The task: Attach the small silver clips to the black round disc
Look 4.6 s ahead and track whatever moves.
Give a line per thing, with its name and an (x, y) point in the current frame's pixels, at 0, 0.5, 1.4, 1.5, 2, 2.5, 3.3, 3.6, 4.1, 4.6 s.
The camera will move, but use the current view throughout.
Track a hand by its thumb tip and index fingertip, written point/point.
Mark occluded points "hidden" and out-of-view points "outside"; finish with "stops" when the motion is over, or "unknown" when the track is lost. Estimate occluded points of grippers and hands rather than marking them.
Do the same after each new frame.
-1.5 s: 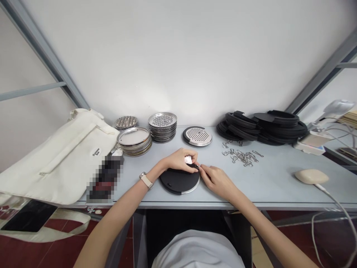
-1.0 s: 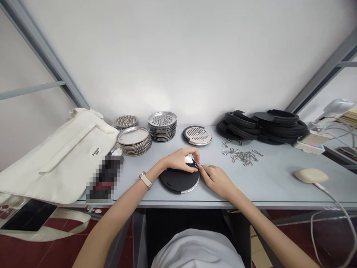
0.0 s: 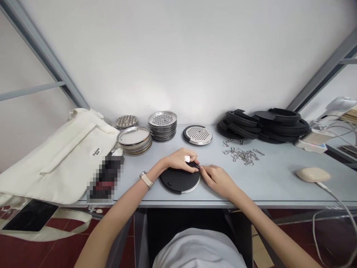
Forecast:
left hand: (197, 172)/(187, 161) (198, 172)/(186, 161) (197, 172)/(188, 162) (198, 172)/(188, 162) (198, 172)/(190, 165) (196, 171)/(196, 166) (197, 170)/(200, 163) (197, 170)/(200, 163) (199, 170)/(202, 165) (200, 171)/(204, 163)

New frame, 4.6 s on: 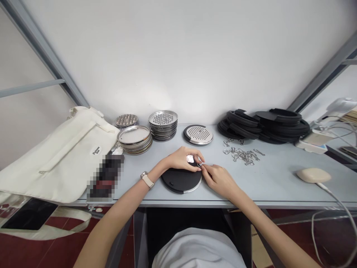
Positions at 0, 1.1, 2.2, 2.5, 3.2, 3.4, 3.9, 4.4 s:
left hand: (200, 171)/(204, 162) (200, 171)/(205, 164) (195, 169)/(191, 164) (197, 171)/(193, 167) (197, 171)/(194, 166) (196, 171)/(197, 164) stops

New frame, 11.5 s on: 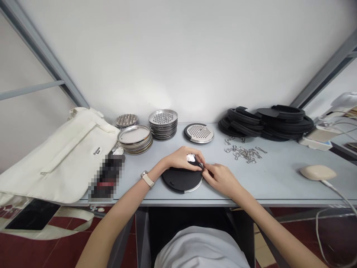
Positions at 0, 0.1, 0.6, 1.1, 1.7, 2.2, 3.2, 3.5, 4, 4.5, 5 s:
right hand: (204, 169)/(206, 176) (204, 169)/(206, 176) (204, 168)/(205, 174) (204, 168)/(205, 174) (204, 168)/(205, 175) (204, 168)/(206, 176) (204, 167)/(204, 172) (203, 166)/(200, 169) (203, 166)/(202, 172) stops

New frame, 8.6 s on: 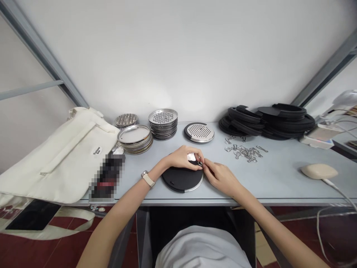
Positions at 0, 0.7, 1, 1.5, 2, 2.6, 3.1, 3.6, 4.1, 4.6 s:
left hand: (200, 169)/(204, 163) (200, 169)/(201, 162) (200, 169)/(197, 159) stops
right hand: (205, 167)/(201, 168) (204, 167)/(203, 171) (204, 167)/(204, 172) (205, 166)/(206, 173) (204, 166)/(203, 169) stops

